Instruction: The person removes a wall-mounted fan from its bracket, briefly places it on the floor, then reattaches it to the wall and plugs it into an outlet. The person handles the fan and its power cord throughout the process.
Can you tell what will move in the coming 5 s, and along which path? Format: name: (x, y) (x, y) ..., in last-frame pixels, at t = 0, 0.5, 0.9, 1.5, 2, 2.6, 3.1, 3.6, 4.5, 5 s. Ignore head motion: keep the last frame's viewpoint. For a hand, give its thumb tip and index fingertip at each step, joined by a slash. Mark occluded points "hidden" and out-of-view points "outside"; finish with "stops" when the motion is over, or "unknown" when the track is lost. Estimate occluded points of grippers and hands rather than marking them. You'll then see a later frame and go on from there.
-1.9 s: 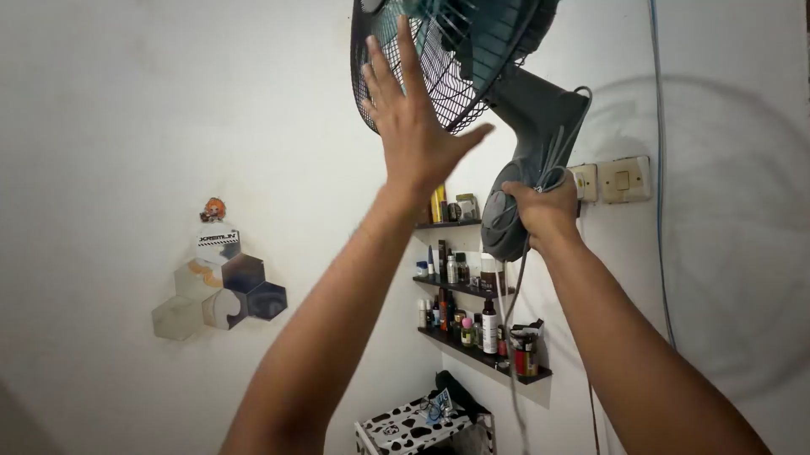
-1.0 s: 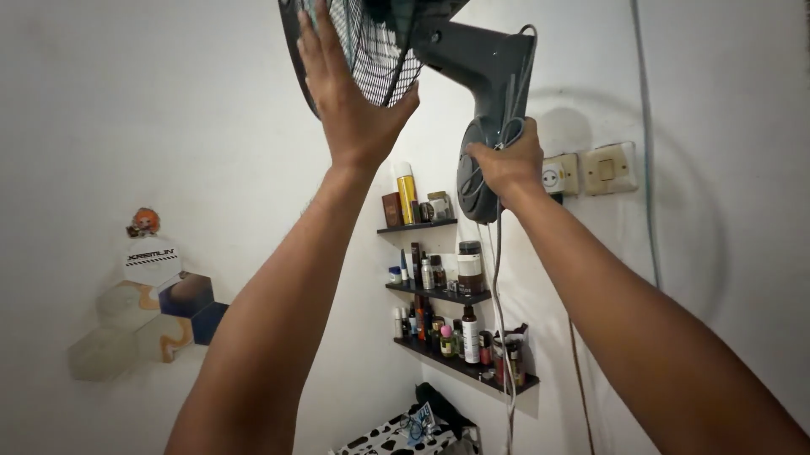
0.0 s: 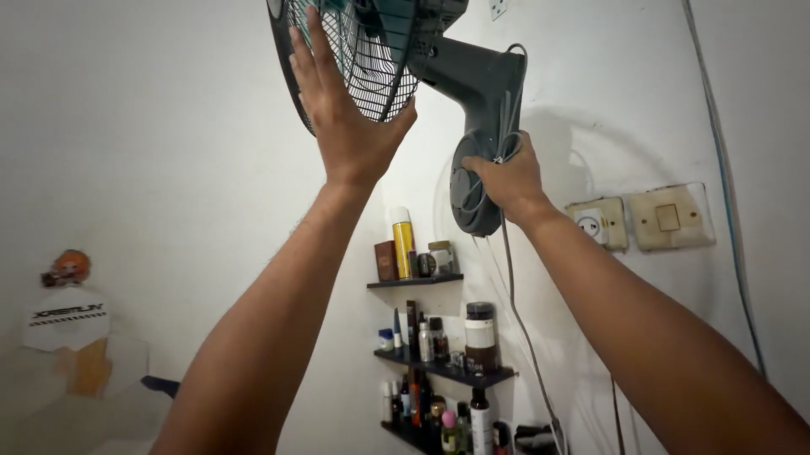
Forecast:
dark gray wall fan with teal blades: (437, 61) (439, 44) (438, 28) (435, 20) (433, 10) outside outside outside outside outside
left hand: (409, 98)/(314, 29) (405, 72)/(329, 10) (412, 46)/outside (411, 33)/outside (410, 24)/outside outside outside outside outside outside
right hand: (466, 162)/(493, 140) (461, 134)/(484, 114) (458, 116)/(486, 92) (448, 119)/(499, 81) (456, 118)/(475, 118) (456, 60)/(487, 65) (461, 63)/(492, 68) (463, 54)/(493, 57) (462, 2)/(496, 18) outside/(498, 13)

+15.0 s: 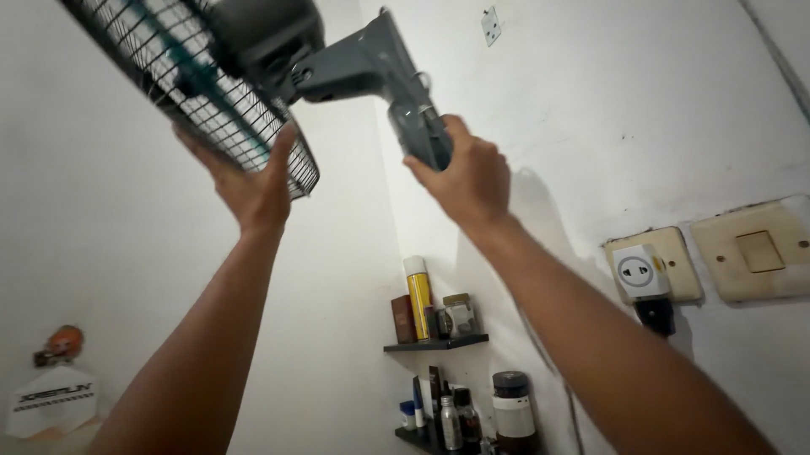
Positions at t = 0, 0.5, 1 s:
dark gray wall fan with teal blades: (297, 82) (237, 118) (266, 111)
left hand: (292, 140)/(175, 127) (233, 182)/(140, 178) (263, 172)/(148, 163)
right hand: (407, 159)/(440, 125) (361, 194)/(392, 145) (383, 201)/(414, 155)

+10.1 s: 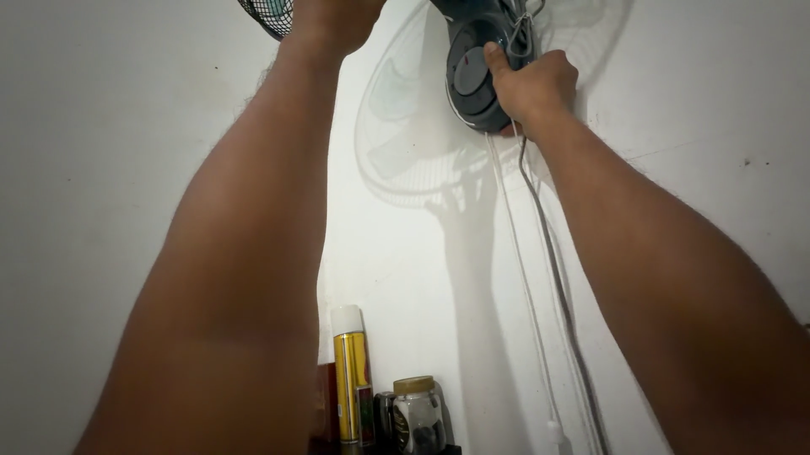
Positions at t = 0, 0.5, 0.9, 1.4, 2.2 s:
dark gray wall fan with teal blades: (468, 23) (463, 8) outside outside outside
right hand: (484, 47)/(518, 84) (488, 57)/(523, 92) (489, 65)/(522, 109) (486, 72)/(520, 120) (443, 130)/(478, 132)

